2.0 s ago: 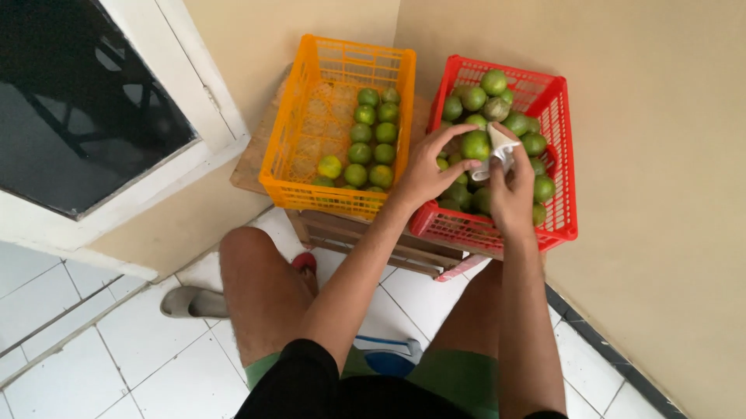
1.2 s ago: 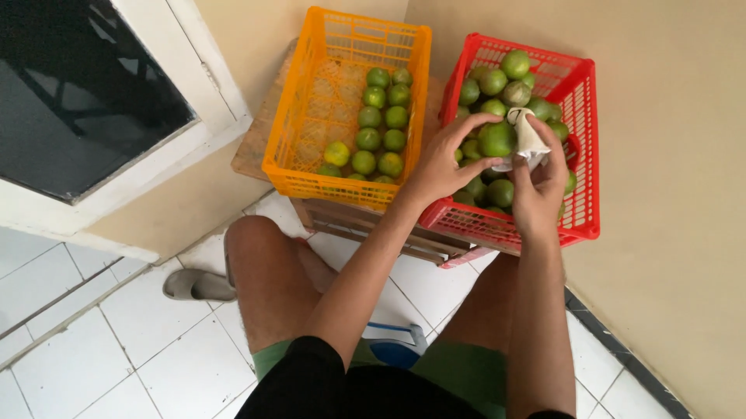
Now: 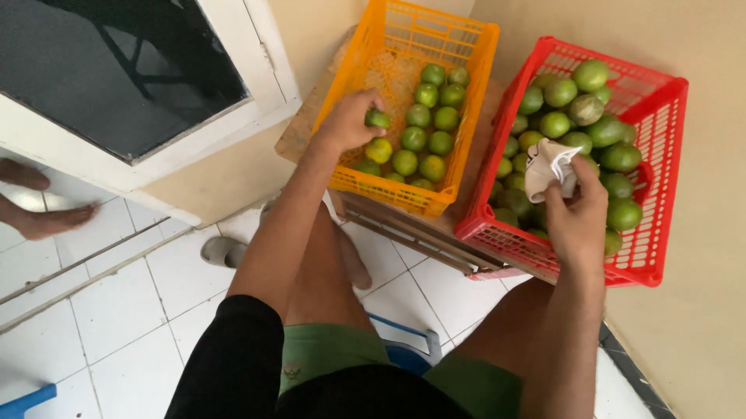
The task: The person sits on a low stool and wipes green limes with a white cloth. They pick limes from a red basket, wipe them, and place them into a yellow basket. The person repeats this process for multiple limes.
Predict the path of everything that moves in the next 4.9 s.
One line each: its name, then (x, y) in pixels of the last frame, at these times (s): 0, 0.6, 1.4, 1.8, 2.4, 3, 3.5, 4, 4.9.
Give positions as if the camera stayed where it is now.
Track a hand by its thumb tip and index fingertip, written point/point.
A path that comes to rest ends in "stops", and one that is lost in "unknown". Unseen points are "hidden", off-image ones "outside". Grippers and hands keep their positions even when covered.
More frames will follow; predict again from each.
white printed cloth: (550, 169) (551, 169) (549, 172) (546, 174) (556, 174) (648, 175) (650, 185) (658, 188) (634, 166)
green lime: (378, 120) (390, 128) stops
green lime: hidden hidden hidden hidden hidden (553, 163) (553, 163) (556, 163) (575, 144)
left hand: (387, 130)/(380, 114) (391, 133)/(392, 121) (390, 130)/(389, 120) (387, 130)/(387, 124) (388, 127)/(390, 121) (388, 131)/(390, 123) (394, 126)/(393, 119) (555, 166)/(571, 143) (575, 160)/(578, 126)
right hand: (555, 184)/(550, 149) (558, 186)/(548, 149) (545, 190)/(547, 158) (542, 192)/(544, 157) (553, 190)/(558, 157) (633, 188)/(704, 168) (662, 189)/(656, 179) (643, 189)/(684, 176) (620, 168)/(669, 152)

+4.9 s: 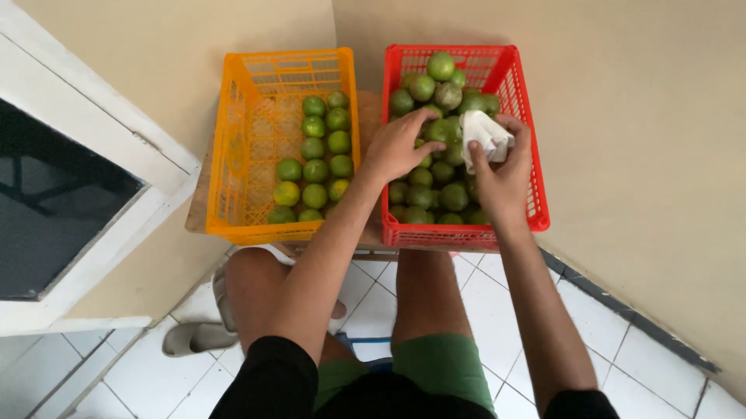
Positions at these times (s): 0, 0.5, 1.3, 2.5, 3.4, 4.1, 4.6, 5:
white printed cloth: (485, 137) (449, 106) (367, 148) (371, 152) (371, 150) (371, 146) (374, 148) (376, 150)
green lime: (439, 132) (431, 124) (342, 153) (345, 162) stops
left hand: (444, 146)/(437, 116) (438, 137)/(433, 106) (354, 169)/(340, 132) (353, 178)/(343, 140) (352, 176)/(345, 140) (352, 179)/(347, 144) stops
right hand: (475, 143)/(504, 118) (451, 125)/(452, 92) (365, 158)/(350, 125) (376, 170)/(350, 139) (376, 163)/(361, 135) (368, 162)/(366, 130) (367, 164)/(371, 129) (367, 162)/(376, 135)

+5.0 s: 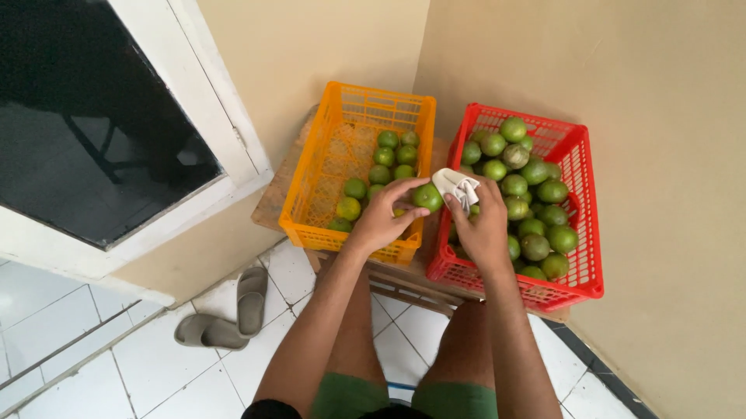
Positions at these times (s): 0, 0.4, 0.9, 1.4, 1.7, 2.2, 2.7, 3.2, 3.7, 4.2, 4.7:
white printed cloth: (456, 189) (457, 190) (460, 188) (451, 186) (447, 187) (456, 192) (475, 184) (468, 185) (458, 186) (459, 198) (439, 197)
right hand: (445, 197)/(459, 176) (443, 204)/(464, 175) (447, 198)/(477, 166) (451, 194)/(447, 168) (454, 194)/(448, 166) (442, 202)/(460, 176) (458, 198)/(493, 166) (460, 197)/(492, 174) (434, 211)/(455, 167) (442, 196)/(450, 181) (428, 211)/(425, 173)

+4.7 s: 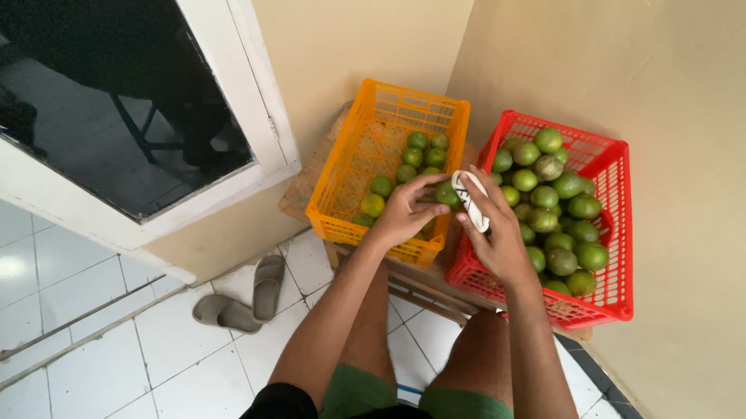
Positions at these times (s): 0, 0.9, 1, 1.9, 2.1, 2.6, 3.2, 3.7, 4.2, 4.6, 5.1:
right hand: (458, 213)/(458, 175) (465, 202)/(463, 170) (465, 203)/(464, 172) (458, 208)/(466, 171) (460, 207)/(465, 170) (453, 212)/(453, 176) (452, 217)/(447, 184) (461, 209)/(449, 184) (463, 208)/(454, 179) (462, 216)/(449, 188) (464, 217)/(461, 181)

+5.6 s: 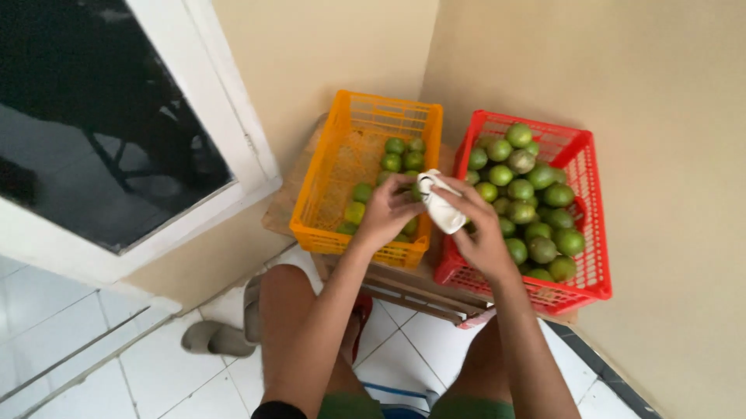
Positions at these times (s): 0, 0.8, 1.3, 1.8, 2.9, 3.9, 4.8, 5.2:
white printed cloth: (441, 201) (434, 198) (437, 192) (442, 186) (440, 196) (456, 190) (461, 201) (454, 188)
green lime: (417, 191) (411, 188) (410, 186) (421, 187) (419, 190) (430, 194) (450, 187) (452, 191)
left hand: (429, 208)/(419, 179) (421, 203)/(411, 179) (419, 199)/(404, 180) (428, 204)/(416, 162) (432, 204)/(424, 168) (435, 213)/(424, 179) (454, 227)/(478, 214) (431, 213)/(450, 197)
right hand: (443, 216)/(429, 185) (445, 210)/(423, 183) (446, 208)/(430, 178) (452, 207)/(438, 176) (447, 213)/(439, 184) (424, 218)/(431, 167) (445, 214)/(457, 192) (442, 210)/(456, 187)

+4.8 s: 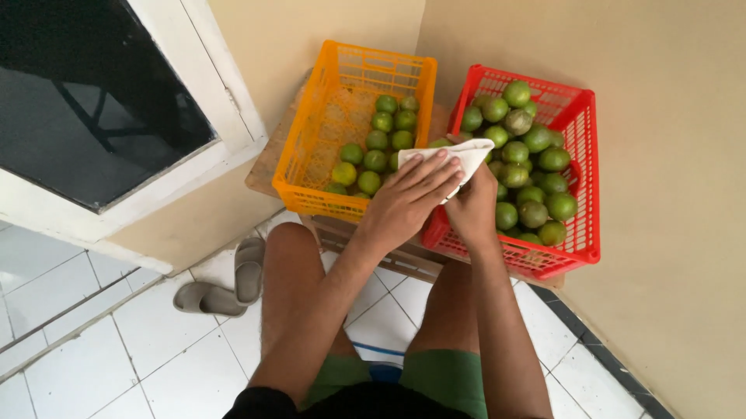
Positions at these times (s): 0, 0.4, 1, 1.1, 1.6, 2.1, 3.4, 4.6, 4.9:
white printed cloth: (452, 161) (446, 147) (431, 163) (434, 171) (434, 196) (432, 152) (324, 139) (324, 148) (322, 151)
green lime: (442, 147) (444, 151) (448, 159) (465, 149) (456, 152) (444, 171) (371, 128) (354, 133) (354, 133)
left hand: (444, 189)/(469, 175) (420, 173)/(440, 157) (428, 157)/(430, 139) (430, 164)/(432, 148) (433, 177)/(438, 166) (420, 185)/(434, 160) (315, 142)/(314, 134) (315, 144)/(314, 141) (314, 146)/(310, 140)
right hand: (435, 176)/(450, 153) (432, 172)/(448, 147) (429, 177)/(457, 138) (451, 163)/(475, 131) (460, 168)/(457, 131) (420, 188)/(439, 147) (368, 141)/(367, 119) (447, 104)/(422, 90) (515, 122)/(517, 103)

